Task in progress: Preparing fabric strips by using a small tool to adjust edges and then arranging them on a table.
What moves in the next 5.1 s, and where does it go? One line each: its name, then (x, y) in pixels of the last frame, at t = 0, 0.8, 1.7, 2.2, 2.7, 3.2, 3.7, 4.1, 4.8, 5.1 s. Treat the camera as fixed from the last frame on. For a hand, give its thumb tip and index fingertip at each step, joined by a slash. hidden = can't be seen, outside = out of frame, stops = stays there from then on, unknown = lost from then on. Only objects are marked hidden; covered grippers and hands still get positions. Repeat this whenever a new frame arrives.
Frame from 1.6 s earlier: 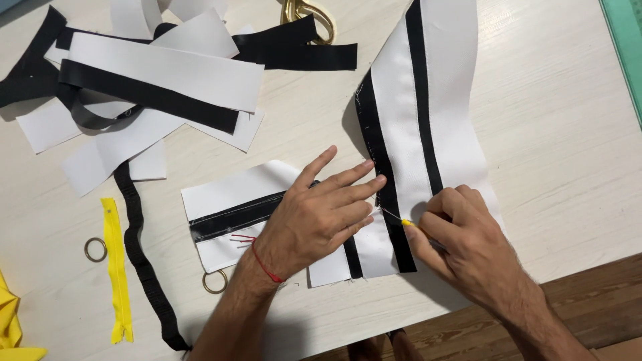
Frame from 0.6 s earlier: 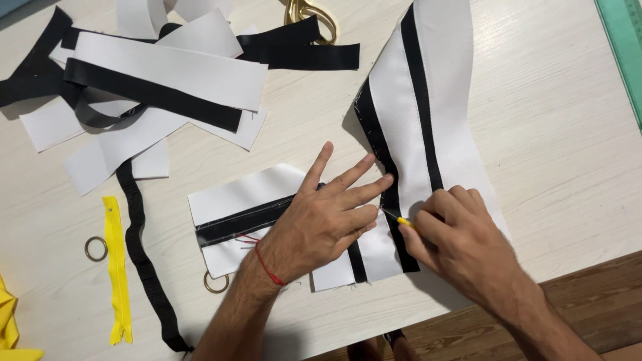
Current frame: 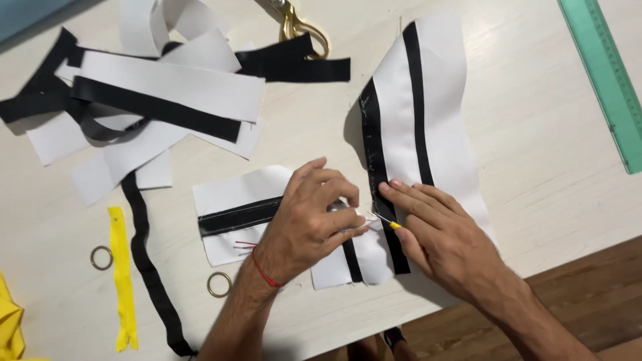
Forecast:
yellow seam ripper: (395, 226) (416, 238) (402, 228) (418, 239) (415, 241) (403, 238) (418, 248) (418, 247) (420, 252) (421, 251)
white fabric panel with one black stripe: (281, 211) (285, 211) (287, 212) (285, 216) (286, 218) (286, 218) (287, 222) stops
white fabric panel with two black stripes: (413, 148) (410, 147) (412, 151) (409, 150) (408, 152) (407, 151) (404, 152) (403, 154) (399, 157) (398, 157)
left hand: (369, 228)/(356, 223) (366, 232)/(356, 237) (365, 240)/(353, 245) (379, 235)/(372, 226) (377, 232)/(366, 240) (377, 236)/(362, 243) (373, 251)/(359, 255) (373, 249)/(352, 252) (369, 259)/(351, 263) (366, 260)/(351, 262)
right hand: (399, 229)/(405, 235) (406, 236)/(433, 253) (397, 231)/(401, 223) (410, 238)/(438, 256) (407, 242)/(439, 257) (398, 244)/(424, 250) (409, 247)/(439, 259) (410, 247)/(441, 260) (412, 253)/(438, 266) (410, 252)/(438, 265)

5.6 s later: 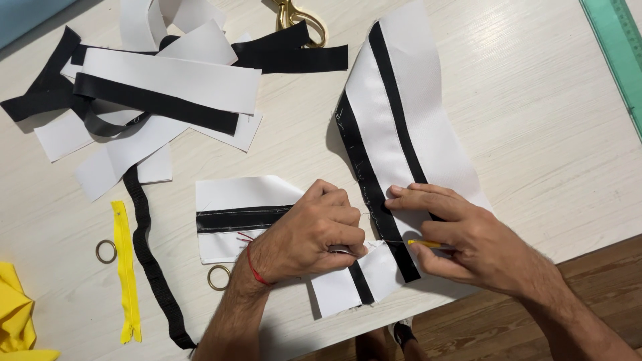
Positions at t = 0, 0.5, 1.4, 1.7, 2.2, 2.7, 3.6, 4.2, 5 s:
yellow seam ripper: (419, 243) (402, 241) (411, 225) (412, 222) (420, 235) (420, 234) (422, 241) (401, 232) (421, 247)
white fabric panel with one black stripe: (283, 218) (283, 217) (284, 196) (285, 200) (287, 195) (287, 195) (290, 194) (299, 197) (297, 197)
white fabric panel with two black stripes: (396, 145) (396, 145) (441, 132) (438, 129) (431, 132) (431, 132) (425, 136) (425, 135) (415, 140)
left hand: (366, 252)/(352, 254) (366, 255)/(353, 260) (372, 208)/(378, 200) (379, 218)/(375, 217) (387, 232)/(365, 226) (385, 226)/(365, 227) (379, 232)/(354, 242) (364, 216)/(355, 246) (393, 245)/(360, 244)
right hand: (409, 245)/(443, 256) (400, 248)/(428, 250) (407, 234)/(425, 244) (409, 227)/(423, 237) (413, 238)/(433, 251) (413, 239)/(434, 251) (412, 246)/(434, 258) (395, 241)/(420, 241) (417, 248)/(444, 266)

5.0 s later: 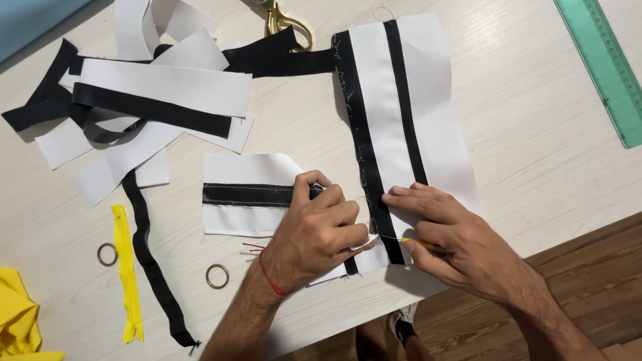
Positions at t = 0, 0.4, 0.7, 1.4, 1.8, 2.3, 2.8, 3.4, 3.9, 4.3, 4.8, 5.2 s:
yellow seam ripper: (409, 241) (393, 233) (403, 234) (407, 247) (402, 248) (407, 248) (404, 249) (407, 251) (403, 251) (406, 256) (408, 258) (396, 251)
white fabric panel with one black stripe: (289, 197) (295, 204) (293, 220) (279, 218) (281, 222) (283, 216) (285, 218) (282, 215) (281, 216) (282, 218) (281, 218) (284, 223)
left hand: (382, 240)/(351, 240) (372, 227)/(354, 253) (364, 249)/(351, 265) (360, 229)/(354, 247) (360, 235)/(353, 255) (350, 236)/(341, 262) (352, 237)/(345, 261) (348, 240)/(332, 268) (345, 241)/(334, 265) (356, 262)/(331, 275) (359, 264)/(334, 273) (356, 274)/(331, 283)
right hand: (406, 242)/(432, 258) (389, 241)/(410, 240) (399, 238)/(418, 245) (404, 255)/(424, 265) (399, 252)/(420, 257) (405, 254)/(428, 265) (402, 252)/(422, 261) (406, 257)/(431, 268) (399, 258)/(416, 257) (404, 262)/(418, 267) (403, 265)/(414, 263) (393, 259)/(410, 254)

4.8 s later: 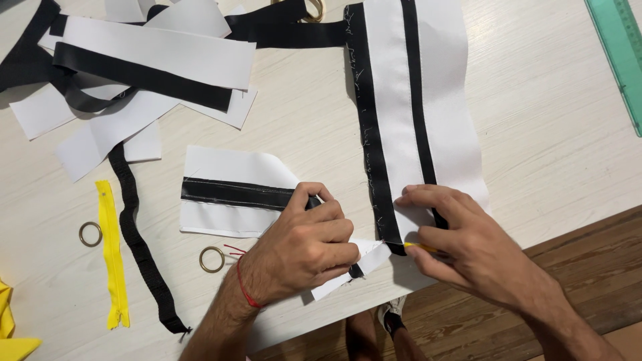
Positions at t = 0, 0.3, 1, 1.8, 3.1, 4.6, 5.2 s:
yellow seam ripper: (413, 245) (402, 237) (406, 209) (400, 219) (405, 225) (406, 229) (383, 219)
white fabric panel with one black stripe: (284, 199) (287, 204) (257, 175) (255, 186) (265, 178) (266, 179) (272, 182)
white fabric panel with two black stripes: (410, 120) (410, 119) (441, 91) (417, 97) (410, 98) (408, 93) (406, 94)
left hand: (365, 248)/(339, 257) (361, 259)/(335, 267) (361, 209)/(356, 177) (335, 195)/(346, 208) (338, 205)/(342, 224) (342, 209)/(338, 226) (349, 215)/(341, 234)
right hand: (408, 252)/(418, 250) (399, 245)/(416, 241) (402, 220)/(392, 194) (391, 215)/(405, 228) (394, 226)/(419, 243) (392, 229)/(414, 242) (379, 230)/(396, 221)

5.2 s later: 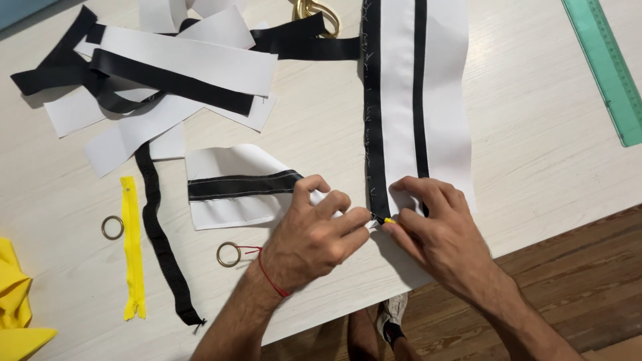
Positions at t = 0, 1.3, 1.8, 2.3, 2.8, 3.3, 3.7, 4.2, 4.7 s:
yellow seam ripper: (389, 221) (400, 226) (413, 234) (412, 234) (390, 228) (412, 235) (413, 234) (395, 229) (454, 225)
white fabric panel with one black stripe: (289, 182) (284, 179) (279, 184) (282, 184) (289, 185) (285, 180) (285, 181) (292, 185) (270, 177)
left hand: (360, 213)/(351, 232) (352, 213)/(346, 229) (364, 208)/(350, 227) (342, 207)/(350, 230) (358, 216)/(354, 234) (355, 209)/(346, 233) (352, 209)/(345, 233) (358, 218)/(348, 241) (369, 242)/(366, 207)
right hand: (386, 230)/(401, 223) (395, 230)/(414, 240) (400, 235)/(430, 249) (400, 234)/(425, 249) (386, 234)/(409, 232) (398, 237)/(427, 252) (399, 237)/(424, 250) (393, 235)/(414, 241) (461, 230)/(449, 239)

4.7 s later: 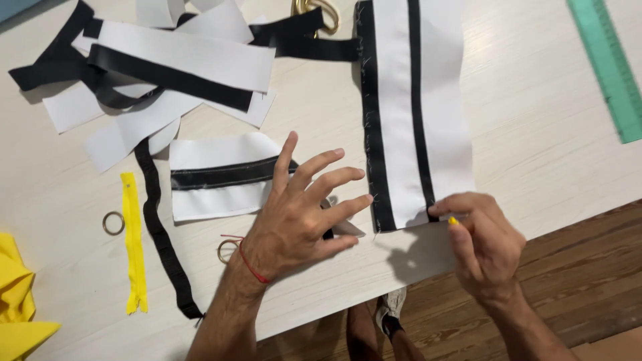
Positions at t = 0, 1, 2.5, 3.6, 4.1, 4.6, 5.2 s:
yellow seam ripper: (452, 221) (491, 133) (498, 132) stops
white fabric panel with one black stripe: (271, 172) (254, 186) (298, 261) (290, 185) (285, 197) (280, 199) (276, 192)
white fabric panel with two black stripes: (412, 112) (428, 125) stops
left hand: (369, 237)/(366, 202) (313, 199)/(303, 159) (306, 228)/(298, 208) (272, 95)/(264, 70) (284, 149)/(259, 114) (294, 160)/(262, 115) (396, 189)/(395, 169)
right hand: (459, 225)/(448, 234) (513, 141)/(545, 138) (407, 282)/(406, 262) (368, 270)/(362, 239) (364, 351)/(313, 321) outside/(330, 325) (425, 184)/(419, 156)

